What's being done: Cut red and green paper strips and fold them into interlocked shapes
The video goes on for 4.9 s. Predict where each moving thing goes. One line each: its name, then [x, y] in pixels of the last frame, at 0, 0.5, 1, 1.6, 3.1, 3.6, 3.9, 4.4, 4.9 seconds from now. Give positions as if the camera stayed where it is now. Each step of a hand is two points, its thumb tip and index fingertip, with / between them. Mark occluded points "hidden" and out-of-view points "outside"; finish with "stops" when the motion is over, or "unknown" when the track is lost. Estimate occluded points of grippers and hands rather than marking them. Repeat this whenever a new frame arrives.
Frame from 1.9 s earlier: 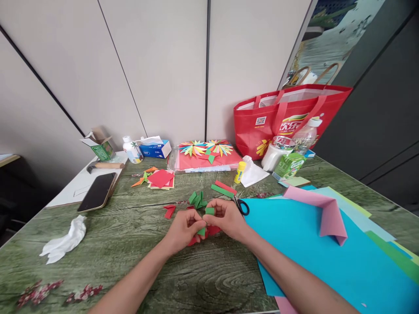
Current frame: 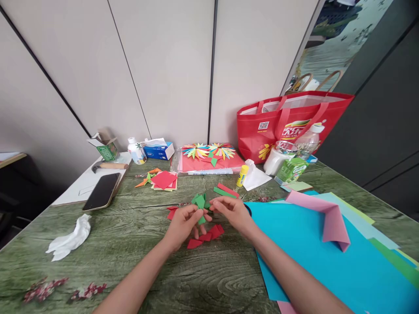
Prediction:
folded green paper strip: [202, 219] [197, 215] [202, 225] [209, 236] stops
folded red paper strip: [217, 231] [220, 217] [216, 228] [220, 223] [228, 235] [219, 206] [234, 195] [234, 193] [213, 212]
V-shaped folded red paper: [199, 240] [199, 240] [200, 241] [204, 209] [190, 206] [190, 206] [190, 206] [187, 200] [194, 199]
small folded red paper: [172, 212] [172, 212] [172, 212] [172, 212] [172, 212] [174, 205] [175, 201] [176, 196] [185, 186]
left hand: [206, 211]/[207, 216] [201, 206]/[201, 208] [199, 207]/[197, 217] [199, 214]/[202, 197] [204, 212]/[203, 223] [187, 197]/[190, 206] [185, 201]/[178, 214] [182, 198]/[179, 196] [201, 209]/[201, 206]
right hand: [213, 205]/[209, 206] [217, 221]/[210, 220] [203, 242]/[202, 237] [212, 213]/[210, 208] [222, 230]/[223, 233] [218, 200]/[218, 205] [231, 189]/[232, 192] [233, 185]/[231, 189] [212, 206]/[211, 206]

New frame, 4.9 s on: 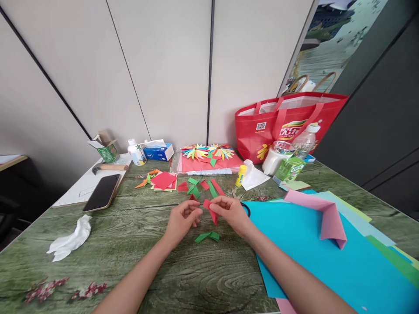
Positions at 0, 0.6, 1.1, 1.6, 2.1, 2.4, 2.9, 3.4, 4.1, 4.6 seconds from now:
folded red paper strip: [211, 210] [208, 213] [209, 218] stops
left hand: [200, 209]/[200, 205] [206, 215]/[205, 207] [205, 214]/[207, 210] [206, 213]/[208, 215] [206, 217]/[205, 216] [207, 217]/[206, 218] [207, 218]/[206, 217] [207, 216]/[206, 216] [207, 214]/[208, 218] [207, 213]/[206, 227]
right hand: [211, 206]/[210, 206] [207, 212]/[206, 211] [206, 213]/[208, 216] [208, 213]/[207, 216] [206, 216]/[205, 217] [206, 217]/[206, 218] [206, 216]/[207, 217] [205, 216]/[205, 214] [208, 212]/[206, 213] [207, 212]/[208, 217]

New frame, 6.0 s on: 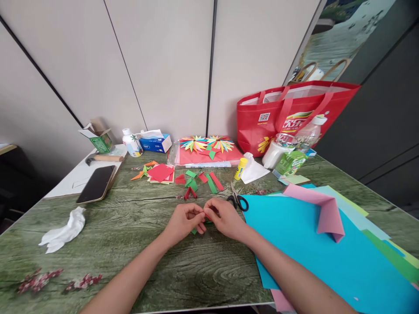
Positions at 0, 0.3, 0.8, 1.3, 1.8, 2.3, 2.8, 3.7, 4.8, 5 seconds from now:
folded red paper strip: [205, 215] [202, 211] [207, 206] [198, 205] [204, 204] [199, 216] [202, 209] stops
left hand: [209, 215]/[208, 219] [205, 211]/[203, 215] [203, 206]/[200, 205] [200, 201]/[201, 203] [202, 204]/[204, 211] [203, 207]/[205, 218] [200, 201]/[203, 208] [202, 205]/[199, 210] [205, 208]/[201, 214] [201, 205]/[201, 213]
right hand: [206, 210]/[207, 215] [203, 210]/[203, 208] [203, 212]/[207, 204] [205, 207]/[205, 204] [204, 207]/[203, 202] [204, 211]/[199, 203] [205, 206]/[205, 205] [202, 215]/[201, 208] [203, 209]/[205, 212] [203, 210]/[206, 211]

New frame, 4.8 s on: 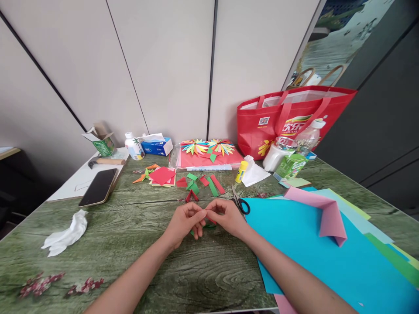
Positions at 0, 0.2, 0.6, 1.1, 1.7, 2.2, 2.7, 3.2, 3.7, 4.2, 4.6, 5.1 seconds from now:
left hand: [207, 211]/[203, 217] [203, 207]/[203, 216] [203, 207]/[204, 217] [207, 213]/[205, 219] [204, 215]/[206, 217] [201, 204]/[204, 211] [206, 209]/[202, 217] [206, 211]/[205, 217] stops

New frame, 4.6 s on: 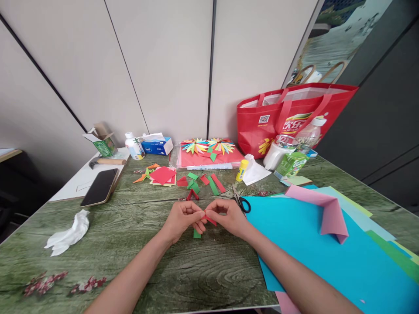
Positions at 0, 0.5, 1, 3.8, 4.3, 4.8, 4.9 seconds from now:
folded green paper strip: [197, 233] [197, 233] [197, 233] [197, 207] [193, 210] [195, 207] [198, 209]
left hand: [208, 213]/[204, 217] [208, 213]/[204, 216] [210, 215]/[207, 219] [200, 205]/[201, 204] [195, 197]/[205, 199] [205, 212]/[208, 204] [205, 212]/[209, 208]

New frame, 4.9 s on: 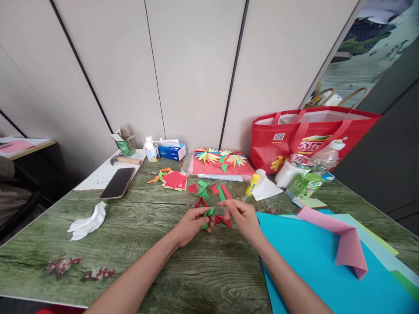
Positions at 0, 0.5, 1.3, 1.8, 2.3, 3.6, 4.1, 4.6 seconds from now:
left hand: [215, 219]/[219, 216] [216, 220]/[218, 219] [211, 211]/[210, 217] [216, 218]/[214, 222] [216, 218]/[211, 223] stops
right hand: [226, 206]/[219, 207] [218, 212]/[218, 206] [211, 221]/[212, 218] [213, 217]/[216, 218] [215, 217]/[216, 223] stops

